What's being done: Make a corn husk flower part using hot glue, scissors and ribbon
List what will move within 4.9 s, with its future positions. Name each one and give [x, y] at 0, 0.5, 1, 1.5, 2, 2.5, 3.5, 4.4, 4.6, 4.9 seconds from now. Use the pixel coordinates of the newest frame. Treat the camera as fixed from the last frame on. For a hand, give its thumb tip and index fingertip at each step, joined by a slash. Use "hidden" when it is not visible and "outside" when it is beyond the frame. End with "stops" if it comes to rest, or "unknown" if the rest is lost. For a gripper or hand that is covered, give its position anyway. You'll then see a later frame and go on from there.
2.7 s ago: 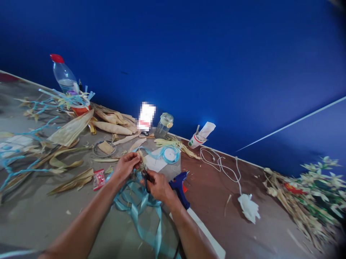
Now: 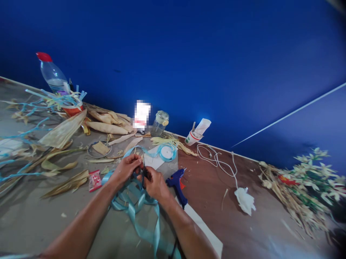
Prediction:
black-handled scissors: [144, 172] [144, 172] [144, 172] [141, 176] [145, 174] [142, 175] [147, 174] [157, 164] stops
small corn husk piece: [141, 163] [140, 161] [136, 160] [132, 155] [131, 155] [134, 155] [135, 155] [148, 161] [150, 163] [152, 167]
left hand: [144, 159]/[142, 163] [143, 158]/[141, 161] [139, 154]/[136, 155] [132, 152]/[129, 150] [133, 152]/[129, 150] [135, 153]/[131, 150] [134, 152]/[133, 151] [146, 161]/[145, 158] [149, 163]/[147, 160] [151, 169]/[150, 168]
right hand: [139, 176]/[140, 173] [143, 177]/[139, 174] [143, 178]/[139, 174] [140, 183]/[136, 181] [140, 180]/[140, 174] [140, 182]/[139, 180] [141, 176]/[141, 172] [148, 166]/[154, 157] [152, 166]/[157, 157] [153, 165]/[157, 156]

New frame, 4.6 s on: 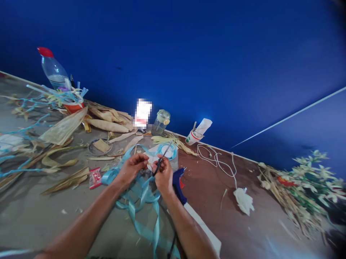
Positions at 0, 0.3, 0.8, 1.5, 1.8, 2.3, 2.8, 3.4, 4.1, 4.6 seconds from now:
black-handled scissors: [159, 163] [160, 162] [147, 169] [146, 169] [146, 169] [146, 168] [149, 164] [144, 167] [148, 167] [148, 167]
small corn husk piece: [151, 162] [152, 166] [145, 162] [143, 161] [144, 161] [143, 160] [144, 158] [145, 158] [151, 161] [153, 164]
left hand: [150, 162]/[148, 159] [152, 167]/[151, 167] [146, 159]/[143, 160] [148, 160]/[143, 161] [148, 159]/[142, 161] [146, 159]/[142, 160] [147, 159]/[144, 158] [146, 159]/[144, 158] [150, 161]/[148, 161] [153, 166]/[154, 165]
right hand: [153, 164]/[157, 156] [154, 164]/[158, 155] [143, 172]/[145, 164] [143, 173]/[141, 170] [143, 173]/[141, 171] [145, 172]/[142, 170] [150, 170]/[155, 159] [145, 174]/[148, 166] [160, 156]/[158, 157] [172, 152]/[169, 153]

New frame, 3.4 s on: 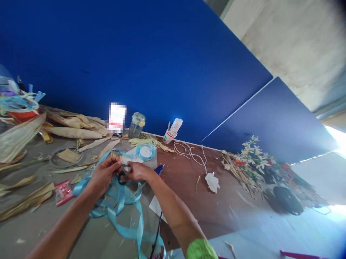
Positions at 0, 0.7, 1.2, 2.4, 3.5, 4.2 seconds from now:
small corn husk piece: [122, 161] [129, 163] [132, 166] [142, 152] [124, 157] [124, 162]
left hand: [124, 162]/[121, 161] [128, 164]/[126, 164] [132, 167]/[133, 167] [139, 153]/[141, 152] [122, 161]/[123, 159] [123, 161]/[124, 163]
right hand: [124, 178]/[127, 170] [138, 158]/[137, 159] [151, 153]/[148, 154] [145, 151]/[141, 151] [129, 154]/[127, 154] [127, 159]/[125, 159]

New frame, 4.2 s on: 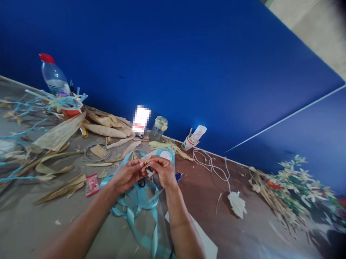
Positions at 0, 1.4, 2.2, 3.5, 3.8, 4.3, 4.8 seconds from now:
right hand: [150, 162]/[148, 163] [155, 157]/[153, 160] [154, 159]/[151, 161] [154, 159]/[153, 162] [159, 156]/[157, 160] [150, 159]/[147, 160] [149, 157]/[146, 161]

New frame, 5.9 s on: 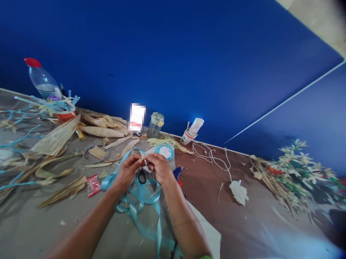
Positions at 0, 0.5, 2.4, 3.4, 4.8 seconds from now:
small corn husk piece: [144, 160] [141, 157] stops
blue hot glue gun: [177, 176] [177, 176] [151, 173] [153, 174] [154, 173]
right hand: [147, 156]/[146, 158] [161, 162]/[160, 163] [148, 184]/[148, 177] [148, 186]/[149, 181] [150, 184]/[150, 181]

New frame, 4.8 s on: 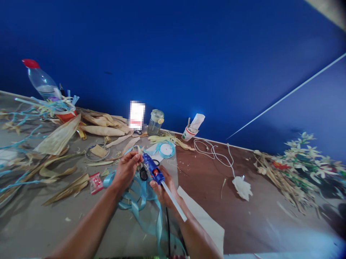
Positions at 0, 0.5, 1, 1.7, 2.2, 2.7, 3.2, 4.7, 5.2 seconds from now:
small corn husk piece: [141, 153] [141, 153] [140, 154] [141, 153] [142, 155] [147, 158] [145, 158] [149, 158] [149, 157]
blue hot glue gun: [154, 170] [155, 169] [152, 172] [158, 171] [173, 175] [177, 173] stops
left hand: [140, 155]/[141, 156] [140, 155]/[140, 156] [140, 155]/[140, 155] [141, 155]/[140, 156] [140, 157]/[139, 158] [142, 160]/[141, 160] [145, 161]/[144, 162] [150, 163]/[149, 163] [150, 163]/[150, 165]
right hand: [151, 181]/[151, 178] [152, 182]/[152, 179] [149, 184]/[151, 180] [156, 184]/[157, 172] [174, 183]/[177, 177] [156, 163]/[151, 161] [148, 161]/[147, 161] [152, 155]/[152, 160] [152, 156]/[154, 162]

